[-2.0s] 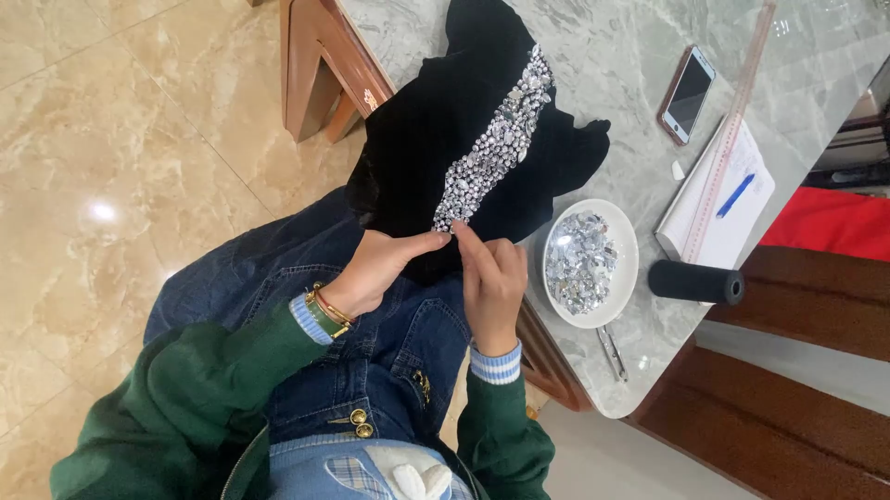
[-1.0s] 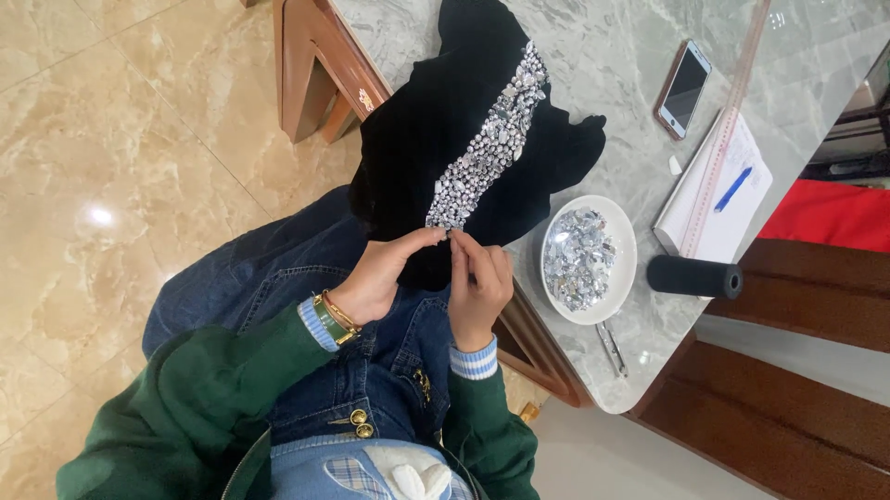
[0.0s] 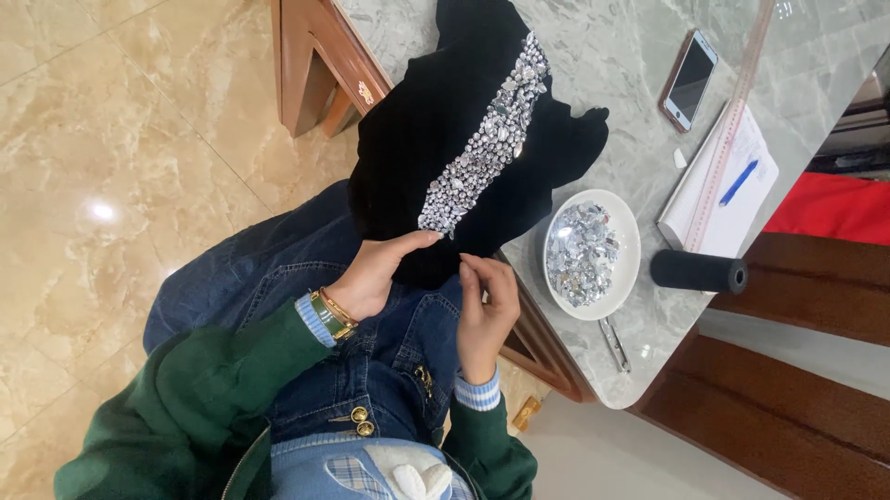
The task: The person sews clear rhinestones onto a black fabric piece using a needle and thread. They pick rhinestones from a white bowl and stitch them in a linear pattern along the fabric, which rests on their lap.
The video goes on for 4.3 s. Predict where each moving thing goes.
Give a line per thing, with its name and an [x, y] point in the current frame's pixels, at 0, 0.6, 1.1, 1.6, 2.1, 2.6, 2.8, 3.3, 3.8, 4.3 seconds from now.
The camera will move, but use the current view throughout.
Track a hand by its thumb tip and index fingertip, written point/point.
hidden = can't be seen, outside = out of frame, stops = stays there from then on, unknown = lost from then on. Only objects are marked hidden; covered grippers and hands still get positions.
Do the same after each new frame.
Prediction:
left hand: [456, 232]/[430, 223] [458, 228]/[432, 229] [454, 234]/[428, 234] [449, 236]/[430, 235] [452, 238]/[436, 234] [453, 236]/[436, 238] [455, 236]/[431, 232] [464, 254]/[434, 228] [458, 249]/[433, 231] [459, 247]/[429, 232]
right hand: [470, 263]/[465, 253] [444, 261]/[444, 252] [445, 258]/[447, 253] [445, 259]/[445, 254] [445, 260]/[444, 256] [444, 263]/[442, 258] [453, 263]/[452, 257] [461, 248]/[457, 242] [463, 254]/[460, 244] [464, 265]/[462, 257]

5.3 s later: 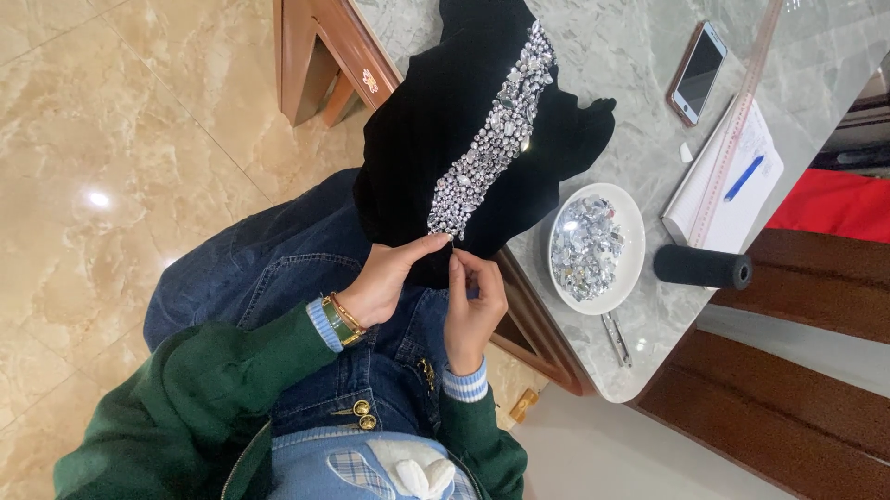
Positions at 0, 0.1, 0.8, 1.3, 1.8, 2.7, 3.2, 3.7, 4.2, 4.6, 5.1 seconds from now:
right hand: [459, 256]/[457, 248] [461, 256]/[458, 247] [461, 257]/[457, 252] [456, 261]/[452, 254] [450, 261]/[449, 256] [452, 257]/[451, 250] [453, 260]/[466, 231] [451, 260]/[459, 235] [452, 261]/[459, 247] [452, 259]/[455, 248] [454, 260]/[451, 251]

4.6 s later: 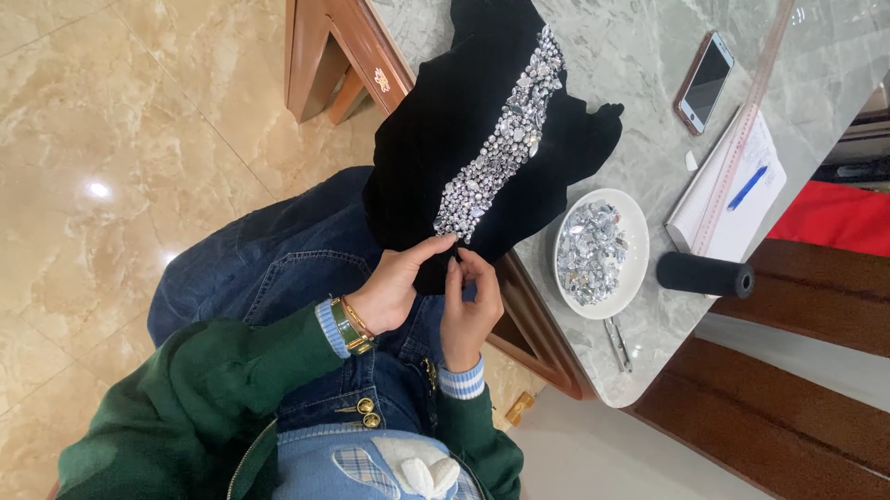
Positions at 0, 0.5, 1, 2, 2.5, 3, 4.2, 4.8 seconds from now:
right hand: [459, 261]/[463, 250] [461, 261]/[459, 252] [465, 261]/[468, 247] [570, 202]/[556, 204] [829, 266]/[811, 265] outside [463, 267]/[464, 263] [446, 267]/[449, 265]

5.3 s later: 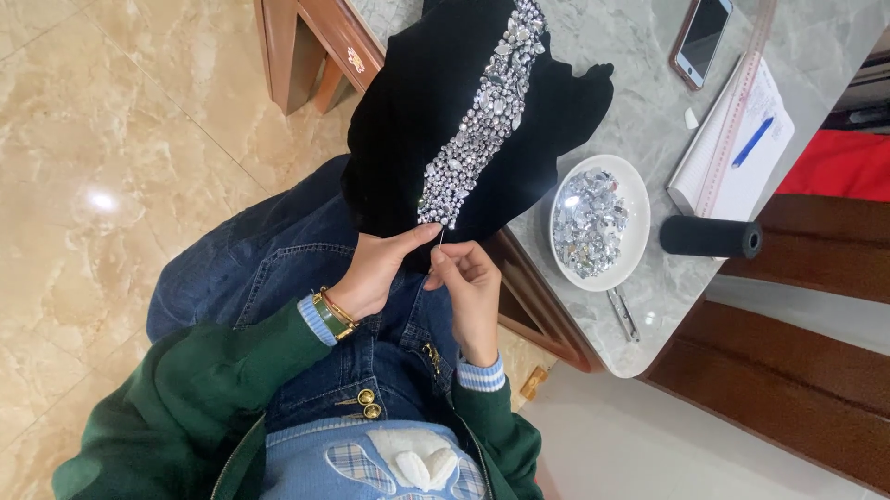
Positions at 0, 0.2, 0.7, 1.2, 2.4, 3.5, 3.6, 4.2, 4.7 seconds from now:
left hand: [455, 229]/[430, 214] [450, 233]/[427, 221] [438, 225]/[430, 247] [441, 225]/[432, 247] [442, 227]/[441, 247] [448, 236]/[428, 211] [452, 235]/[432, 209] [450, 233]/[418, 204] [436, 230]/[436, 216]
right hand: [434, 251]/[435, 250] [433, 249]/[436, 250] [432, 248]/[433, 248] [429, 244]/[432, 244] [426, 246]/[430, 246] [486, 241]/[487, 233] [477, 227]/[465, 220] [638, 217]/[619, 220] [835, 278]/[835, 275]

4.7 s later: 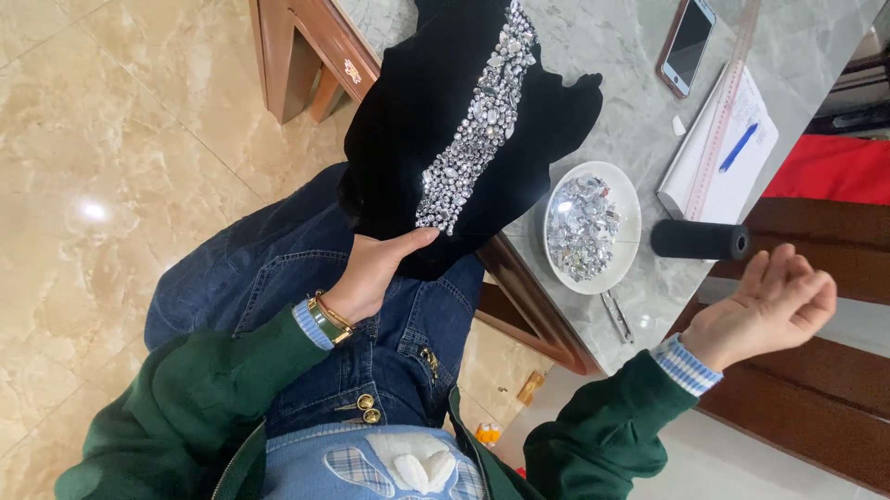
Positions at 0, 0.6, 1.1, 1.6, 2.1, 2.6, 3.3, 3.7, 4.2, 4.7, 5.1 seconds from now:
left hand: [433, 237]/[432, 222] [420, 217]/[418, 199] [409, 213]/[412, 190] [441, 240]/[422, 195] [406, 246]/[403, 225] [424, 240]/[420, 224] [447, 237]/[431, 219] [454, 232]/[433, 221] [450, 225]/[435, 228] [452, 227]/[439, 231] [452, 230]/[436, 223]
right hand: [817, 277]/[817, 274] [776, 304]/[773, 303] [831, 464]/[821, 453] [594, 285]/[598, 275] [556, 252]/[559, 252] [561, 251]/[564, 251] [451, 231]/[446, 230] [445, 231]/[447, 225] [448, 240]/[442, 226] [463, 243]/[459, 240] [458, 242]/[454, 239]

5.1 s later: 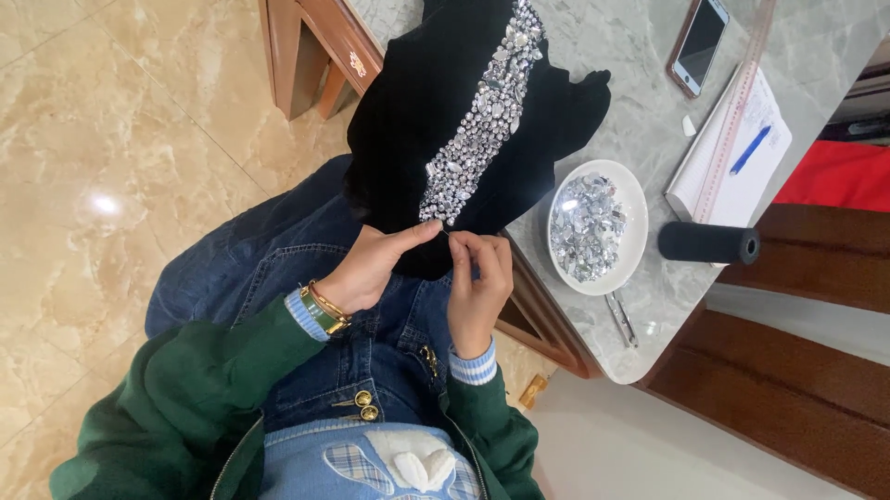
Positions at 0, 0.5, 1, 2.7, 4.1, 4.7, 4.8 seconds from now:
left hand: [452, 223]/[436, 217] [440, 224]/[417, 218] [446, 231]/[427, 205] [434, 229]/[423, 199] [450, 230]/[412, 196] stops

